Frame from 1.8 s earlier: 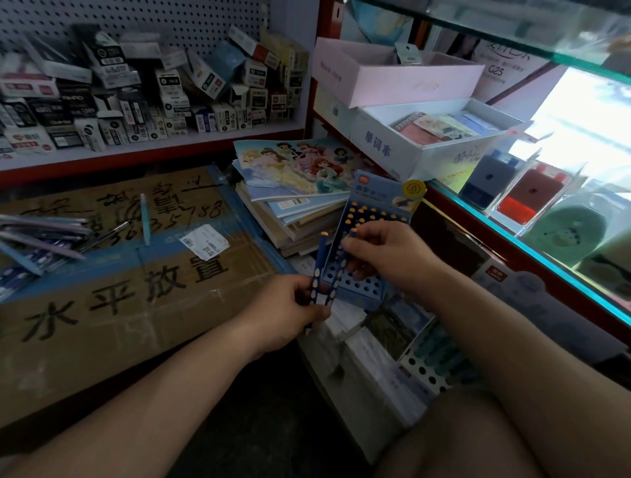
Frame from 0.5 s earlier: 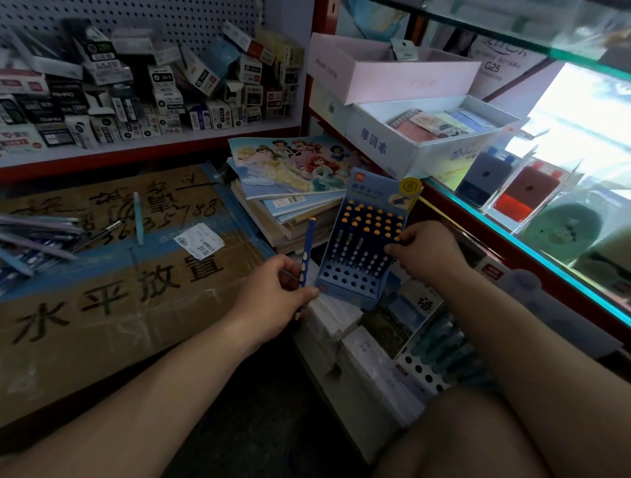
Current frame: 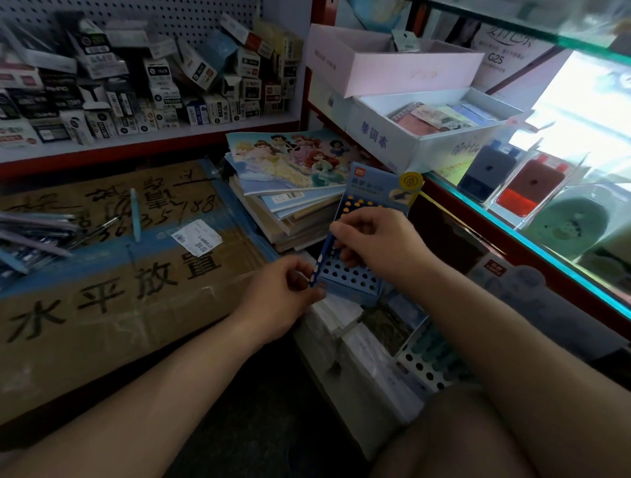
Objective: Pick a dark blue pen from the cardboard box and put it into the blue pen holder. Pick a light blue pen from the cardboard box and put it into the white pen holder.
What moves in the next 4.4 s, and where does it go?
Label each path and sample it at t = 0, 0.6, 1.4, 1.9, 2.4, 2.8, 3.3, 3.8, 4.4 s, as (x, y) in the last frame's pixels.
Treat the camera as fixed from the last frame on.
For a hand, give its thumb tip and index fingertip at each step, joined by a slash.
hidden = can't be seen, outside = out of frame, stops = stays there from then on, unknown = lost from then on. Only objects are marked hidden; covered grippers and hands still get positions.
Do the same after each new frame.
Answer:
dark blue dotted pen: (322, 256) (350, 235) (339, 239) (333, 249) hidden hidden hidden hidden hidden
light teal pen: (135, 215) (135, 215) (135, 215) (135, 215) (135, 215) (135, 215) (135, 215) (123, 215) outside
left hand: (326, 289)/(318, 275) (320, 274)/(316, 253) (324, 282)/(329, 266) (332, 289)/(332, 265) (319, 286)/(312, 252) (180, 288)/(155, 244) (53, 342)/(15, 283) (46, 347)/(35, 291) outside/(6, 265)
right hand: (333, 223)/(335, 232) (356, 207)/(359, 212) (340, 214)/(351, 226) (333, 224)/(345, 239) (328, 234)/(339, 244) (215, 267)/(217, 235) (114, 260)/(131, 230) (138, 229)/(154, 229) outside/(11, 291)

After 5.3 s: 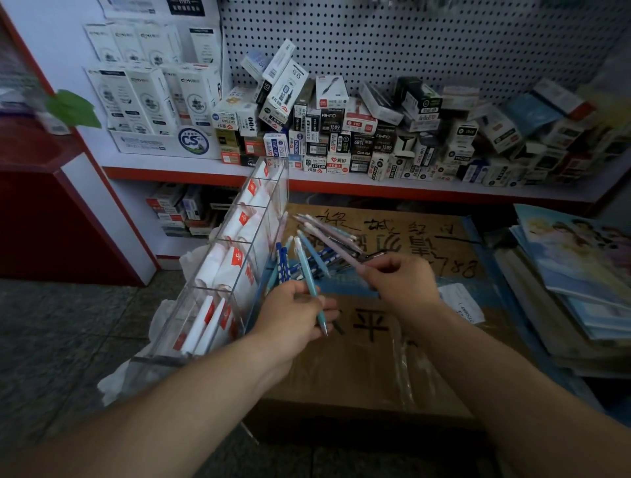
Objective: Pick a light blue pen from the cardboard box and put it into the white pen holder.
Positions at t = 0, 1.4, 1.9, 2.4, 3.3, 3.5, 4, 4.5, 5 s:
light teal pen: (310, 283) (300, 292) (301, 290) (307, 288) (310, 287) (315, 289) (312, 293) (310, 290) (310, 289)
pale pink pen: (335, 247) (306, 287) (307, 286) (315, 286) (318, 285) (322, 287) (320, 292) stops
light blue pen: (314, 254) (313, 268) (314, 285) (324, 287) (325, 282) (328, 283) (327, 290) stops
pale pink pen: (333, 232) (333, 232) (333, 232) (332, 230) (329, 277) (331, 277) (334, 287) stops
left hand: (324, 300)/(324, 286) (319, 302)/(322, 289) (329, 303)/(325, 289) (336, 305)/(329, 282) (341, 297)/(340, 283) (347, 297)/(344, 284) (347, 308)/(338, 292) (344, 306)/(334, 288) (342, 308)/(334, 290)
right hand: (360, 263)/(363, 268) (333, 297)/(334, 291) (330, 317)/(333, 310) (351, 234)/(357, 239) (355, 304)/(347, 296) (353, 312)/(348, 302) (365, 252)/(363, 251) (345, 229)/(350, 226) (339, 233)/(342, 232)

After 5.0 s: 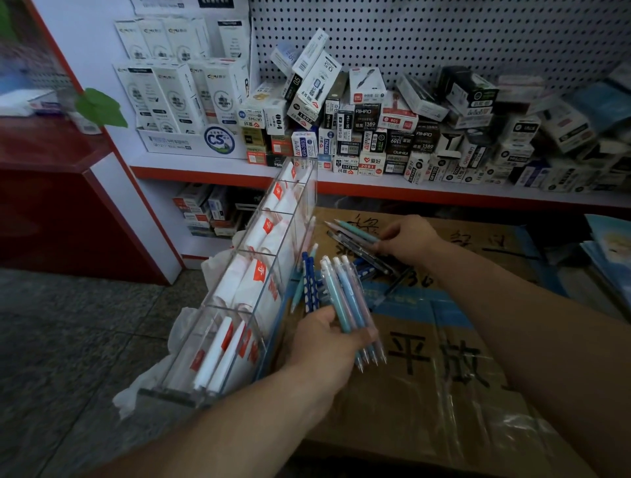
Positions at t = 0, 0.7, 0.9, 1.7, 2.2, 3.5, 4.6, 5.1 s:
light teal pen: (339, 309) (461, 319) outside hidden outside outside outside outside
pale pink pen: (346, 307) (471, 315) outside hidden outside outside hidden hidden
light blue pen: (355, 309) (484, 317) outside hidden outside outside outside outside
pale pink pen: (364, 306) (512, 328) outside hidden hidden hidden hidden hidden
light teal pen: (361, 233) outside hidden hidden hidden hidden hidden hidden
left hand: (375, 334)/(366, 311) (522, 357)/(506, 325) outside unknown
right hand: (371, 243)/(374, 241) outside outside unknown

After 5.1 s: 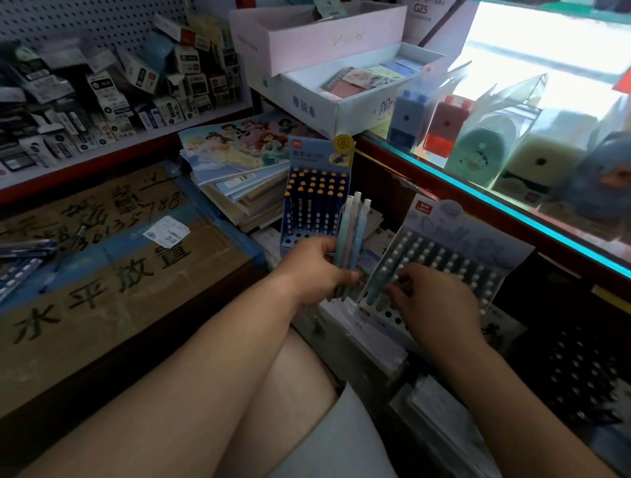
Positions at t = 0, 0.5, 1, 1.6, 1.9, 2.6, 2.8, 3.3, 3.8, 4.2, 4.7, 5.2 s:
light teal pen: (343, 239) (374, 259) (347, 247) (348, 253) (352, 255) (386, 282) (375, 266) (372, 254) (380, 258) (383, 259) (415, 282) (453, 301)
light blue pen: (357, 241) (394, 262) (407, 285) (401, 297) (396, 301) hidden hidden hidden hidden hidden hidden hidden
pale pink pen: hidden hidden (356, 247) (357, 253) (360, 253) (399, 279) (414, 277) (424, 296) (410, 305) (408, 305) hidden hidden
left hand: (357, 277)/(354, 253) (380, 296)/(387, 276) (366, 283)/(365, 259) (371, 287)/(366, 266) (371, 289)/(369, 267) (384, 326)/(398, 300) (382, 312)/(392, 279) (375, 289)/(372, 264) (375, 285)/(378, 266) (376, 286)/(379, 268) (388, 309)/(402, 288) (373, 283)/(369, 269)
right hand: (385, 279)/(396, 283) (403, 233)/(401, 225) (417, 269)/(417, 253) (410, 285)/(411, 273) (401, 288)/(404, 286) (410, 250)/(404, 246) (433, 251)/(432, 249) (430, 287)/(434, 278) (414, 289)/(417, 283) (413, 286)/(421, 291) (441, 261)/(437, 250) (469, 285)/(476, 275)

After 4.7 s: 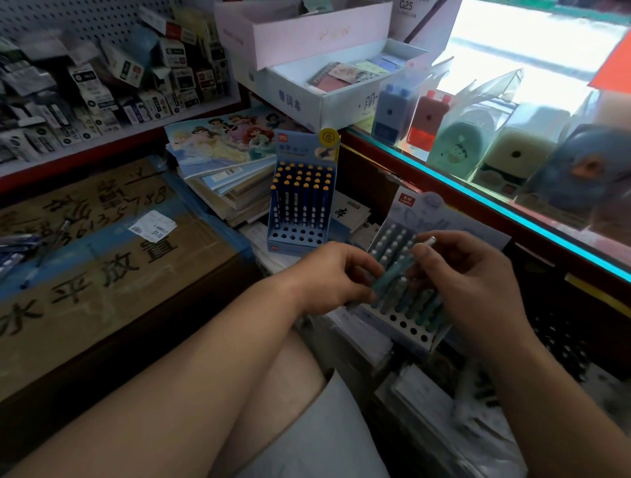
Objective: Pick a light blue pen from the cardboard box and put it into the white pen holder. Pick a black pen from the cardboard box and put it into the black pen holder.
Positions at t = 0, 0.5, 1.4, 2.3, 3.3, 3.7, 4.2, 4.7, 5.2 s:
light teal pen: (396, 271) (432, 289) (412, 298) (404, 304) hidden hidden hidden hidden hidden
bunch of dark blue dotted and pastel pens: (12, 261) (12, 261) (12, 261) (12, 261) (12, 261) outside (10, 268) (19, 266) (9, 286)
pale pink pen: hidden hidden hidden hidden outside outside outside (6, 247) (9, 242)
left hand: (371, 299)/(384, 278) (357, 274)/(353, 260) (382, 317)/(367, 278) (361, 313)/(349, 272) (9, 291)/outside (21, 274)/outside (13, 254)/outside (49, 261)/(23, 247) (38, 253)/(14, 239)
right hand: (420, 249)/(416, 239) (447, 273)/(454, 263) (414, 290)/(422, 276) (407, 292)/(421, 281) (6, 282)/outside outside (42, 265)/(29, 231) (79, 279)/(57, 246) (77, 271)/(75, 235)

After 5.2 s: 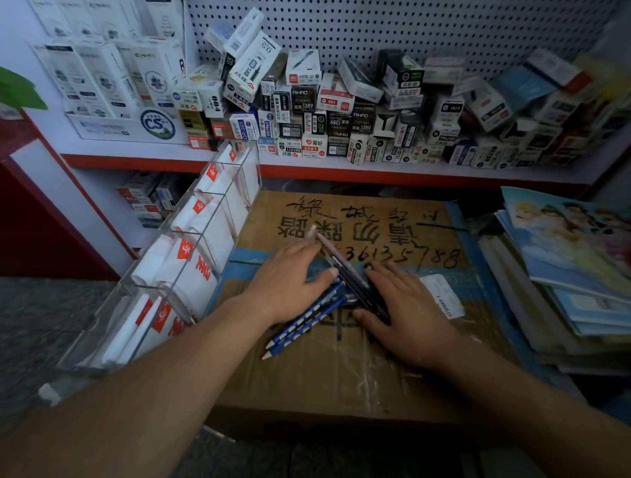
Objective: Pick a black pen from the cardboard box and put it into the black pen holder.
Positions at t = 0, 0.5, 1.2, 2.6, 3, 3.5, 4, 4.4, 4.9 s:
black pen: hidden (384, 322) (425, 312) (320, 264) (318, 254) (353, 302) (322, 287) (333, 290) (355, 299)
black pen: (353, 281) (356, 293) (356, 293) (363, 299) (415, 268) (360, 301) (331, 289) (341, 292) (364, 301)
black pen: hidden hidden (382, 329) (382, 329) (382, 329) (382, 329) (375, 306) (384, 292) (373, 300)
bunch of dark blue dotted and pastel pens: (320, 306) (310, 307) (308, 360) stops
pale pink pen: (338, 256) (348, 269) stops
left hand: (337, 267)/(321, 236) (313, 288)/(308, 266) (322, 291)/(325, 265) (325, 315)/(329, 306) (322, 298)/(331, 296) (348, 345)/(360, 336) (329, 326)/(337, 318) (342, 343)/(348, 322) (352, 364)/(362, 342)
right hand: (354, 306)/(365, 261) (376, 321)/(386, 311) (417, 275)/(419, 287) (380, 320)/(381, 314) (457, 233)/(451, 237) (400, 255)/(397, 249) (376, 333)/(385, 330) (371, 322)/(371, 321) (371, 291)/(363, 295)

